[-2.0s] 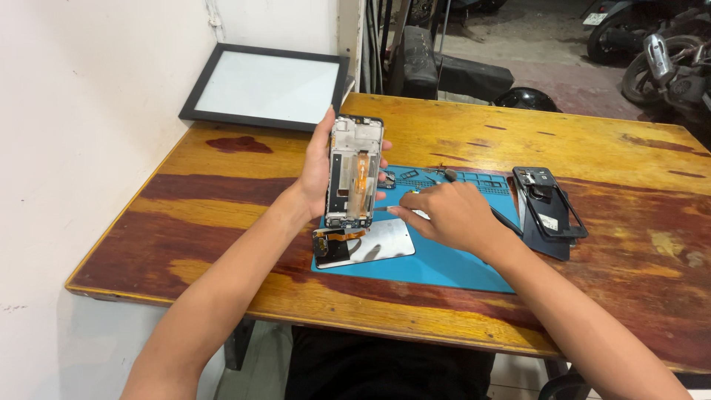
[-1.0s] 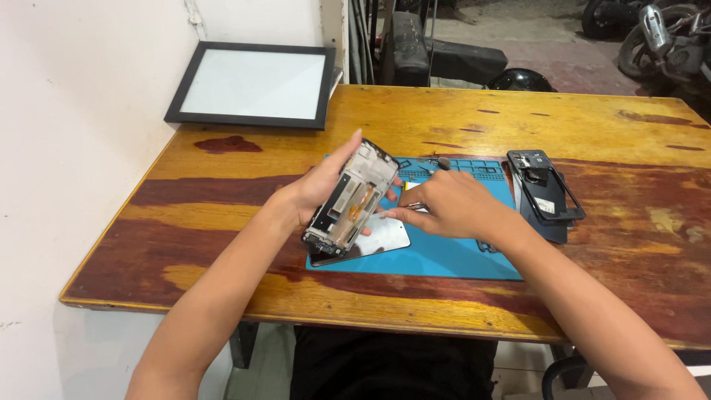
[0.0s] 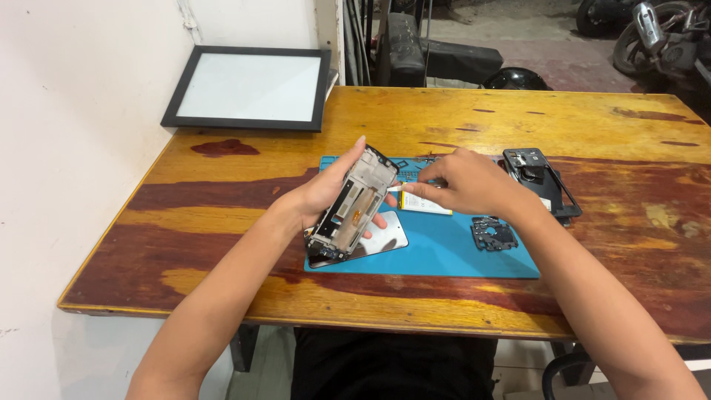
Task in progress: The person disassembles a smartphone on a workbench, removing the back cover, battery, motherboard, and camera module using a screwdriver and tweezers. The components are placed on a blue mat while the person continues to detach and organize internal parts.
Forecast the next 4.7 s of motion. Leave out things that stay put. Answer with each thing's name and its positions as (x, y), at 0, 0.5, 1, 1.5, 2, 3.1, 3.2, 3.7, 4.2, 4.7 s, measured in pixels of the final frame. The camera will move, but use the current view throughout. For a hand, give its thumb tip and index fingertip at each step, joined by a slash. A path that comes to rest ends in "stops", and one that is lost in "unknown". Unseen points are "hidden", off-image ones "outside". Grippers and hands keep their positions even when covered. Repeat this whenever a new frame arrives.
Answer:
phone midframe chassis: (353, 203) (344, 175) (337, 171) (346, 180) (335, 189) (349, 181) (349, 183) (354, 188) (355, 189) (368, 201)
silver metal scalpel: (422, 186) (416, 184) (397, 185) (377, 194) (363, 198) (389, 200) (388, 199) (375, 205) (380, 185) (378, 192)
left hand: (359, 137)/(397, 183) (311, 113)/(377, 137) (297, 112)/(357, 130) (320, 121)/(357, 139) (321, 119)/(336, 147) (302, 117)/(360, 102) (304, 119)/(364, 110) (306, 120)/(376, 119) (313, 122)/(375, 124) (329, 139)/(392, 141)
right hand: (408, 190)/(420, 191) (400, 195)/(415, 187) (391, 192)/(388, 178) (387, 202)/(378, 187) (389, 209)/(366, 189) (377, 213)/(384, 201) (377, 215)/(388, 198) (387, 212)/(374, 195) (387, 199)/(375, 172) (384, 203)/(367, 190)

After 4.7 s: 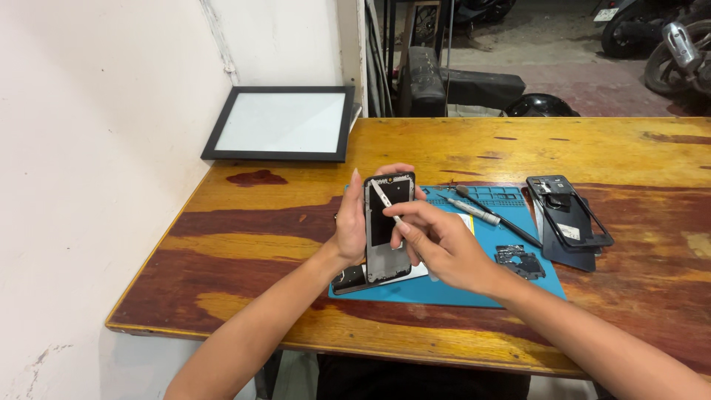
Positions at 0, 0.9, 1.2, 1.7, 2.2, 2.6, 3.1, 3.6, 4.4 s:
phone midframe chassis: (388, 227) (389, 227) (386, 226) (386, 225) (384, 225) (381, 217) (375, 213) (376, 215) (369, 209)
silver metal scalpel: (397, 218) (399, 217) (400, 217) (402, 214) (401, 217) (408, 216) (412, 216) (423, 213) (440, 188)
left hand: (351, 170)/(410, 169) (341, 169)/(411, 170) (339, 166)/(408, 166) (339, 168)/(408, 167) (339, 170)/(407, 169) (347, 169)/(405, 167) (357, 177)/(403, 172) (365, 183)/(407, 176) (336, 152)/(395, 149)
right hand: (403, 229)/(387, 215) (406, 223)/(388, 211) (407, 223)/(389, 211) (410, 220)/(392, 209) (409, 219)/(390, 212) (417, 217)/(399, 212) (419, 217)/(404, 214) (433, 212)/(419, 211) (445, 203)/(433, 185)

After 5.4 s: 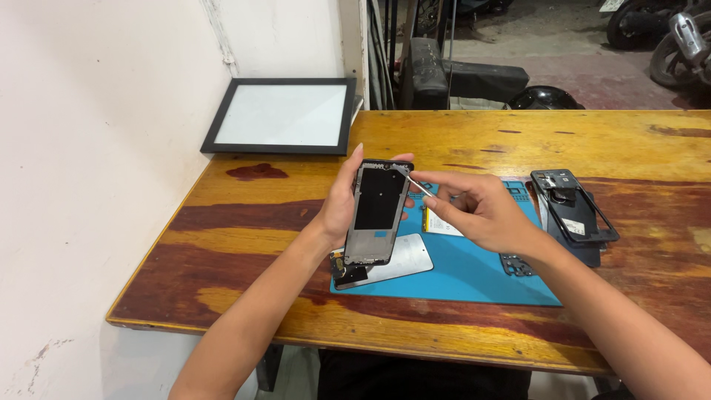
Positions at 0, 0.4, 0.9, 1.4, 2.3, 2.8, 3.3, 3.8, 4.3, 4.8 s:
phone midframe chassis: (377, 212) (375, 210) (375, 217) (375, 218) (380, 222) (381, 222) (386, 225) (375, 203) (350, 187) (367, 198)
silver metal scalpel: (427, 191) (427, 191) (425, 194) (425, 193) (414, 199) (414, 197) (409, 204) (385, 239) (375, 262) (364, 256)
left hand: (358, 147)/(414, 157) (357, 149)/(410, 156) (374, 156)/(419, 173) (368, 154)/(420, 171) (369, 152)/(423, 170) (371, 153)/(425, 170) (377, 161)/(431, 174) (341, 149)/(399, 140) (301, 134)/(364, 117) (331, 140)/(392, 137)
right hand: (429, 204)/(413, 175) (431, 203)/(414, 174) (430, 205)/(410, 180) (432, 203)/(412, 179) (417, 213)/(401, 178) (416, 211)/(401, 175) (411, 217)/(397, 182) (387, 249)/(364, 219) (388, 273)/(357, 252) (407, 255)/(362, 254)

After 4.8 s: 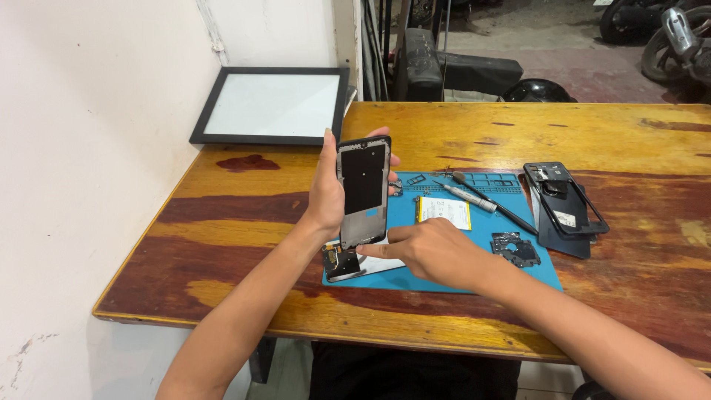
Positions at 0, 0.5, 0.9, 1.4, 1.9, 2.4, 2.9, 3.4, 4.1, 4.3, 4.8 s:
phone midframe chassis: (363, 192) (368, 197) (363, 194) (362, 194) (360, 197) (362, 199) (374, 208) (376, 208) (378, 209) (375, 206) (372, 193)
silver metal scalpel: (360, 251) (371, 247) (380, 242) (386, 236) (390, 235) (416, 158) (406, 158) (410, 156) (410, 162) (408, 158) (394, 167)
left hand: (327, 133)/(389, 130) (334, 137)/(395, 138) (326, 132)/(390, 134) (331, 132)/(383, 134) (331, 131)/(374, 130) (325, 134)/(381, 129) (341, 140)/(400, 149) (348, 144)/(398, 149) (349, 146)/(398, 146) (351, 149)/(394, 145) (355, 171)/(376, 134)
right hand: (403, 250)/(358, 248) (412, 245)/(378, 241) (422, 240)/(389, 239) (427, 236)/(395, 235) (426, 236)/(397, 232) (433, 181)/(420, 151) (433, 187)/(408, 154) (434, 185)/(412, 152) (441, 191)/(410, 156) (437, 191)/(413, 153) (418, 206)/(399, 164)

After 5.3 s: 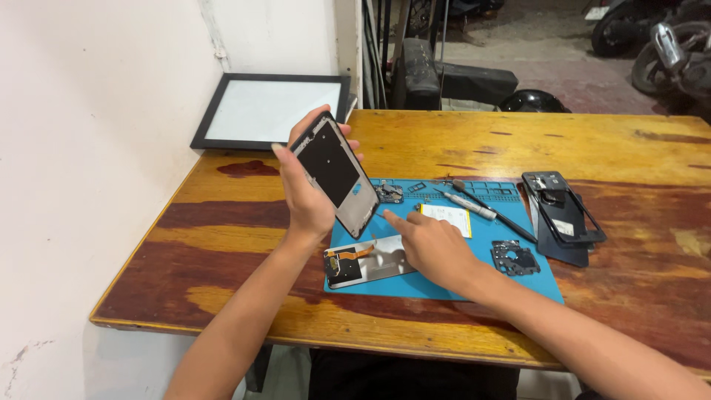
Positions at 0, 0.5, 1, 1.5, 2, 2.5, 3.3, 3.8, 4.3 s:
phone midframe chassis: (336, 174) (339, 188) (339, 189) (344, 189) (351, 198) (347, 194) (346, 193) (372, 223) (359, 205)
silver metal scalpel: (381, 213) (414, 226) (415, 228) (429, 224) (439, 216) (412, 216) stops
black cleaning brush: (495, 213) (495, 213) (495, 213) (495, 213) (493, 209) (491, 205) (483, 169) (429, 189) (420, 198)
left hand: (280, 149)/(327, 109) (300, 130)/(348, 129) (313, 133)/(351, 133) (324, 137)/(359, 131) (342, 150)/(372, 145) (334, 151)/(366, 140) (310, 139)/(366, 147) (357, 157)/(404, 187) (334, 145)/(387, 160)
right hand: (407, 238)/(388, 210) (409, 226)/(418, 226) (410, 232)/(412, 225) (412, 236)/(418, 216) (430, 230)/(434, 209) (459, 202)/(467, 195) (474, 165)/(476, 161) (428, 197)/(410, 176) (417, 205)/(404, 186)

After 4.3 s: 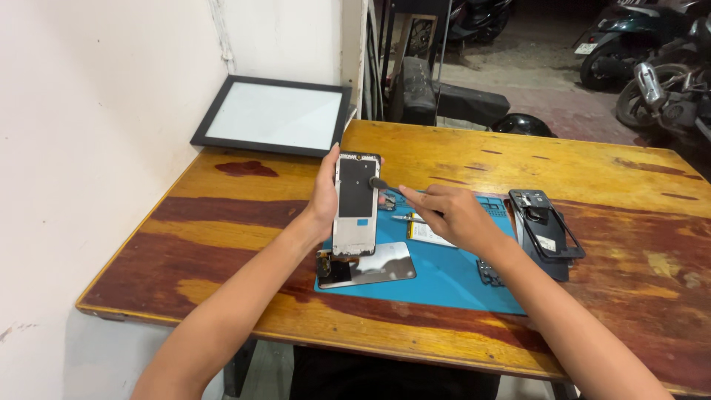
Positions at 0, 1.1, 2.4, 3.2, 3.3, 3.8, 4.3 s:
phone midframe chassis: (357, 204) (325, 172) (328, 172) (348, 200) (350, 200) (347, 196) (347, 190)
black cleaning brush: (417, 199) (400, 223) (396, 230) (413, 204) (417, 204) (423, 207) (415, 205)
left hand: (336, 146)/(385, 163) (266, 139)/(325, 124) (277, 130)/(334, 125) (332, 137)/(378, 164) (332, 139)/(378, 163) (324, 136)/(374, 159) (316, 134)/(370, 149)
right hand: (412, 207)/(401, 188) (397, 229)/(409, 235) (389, 234)/(413, 253) (408, 211)/(434, 219) (411, 208)/(436, 221) (408, 212)/(442, 223) (411, 211)/(427, 221)

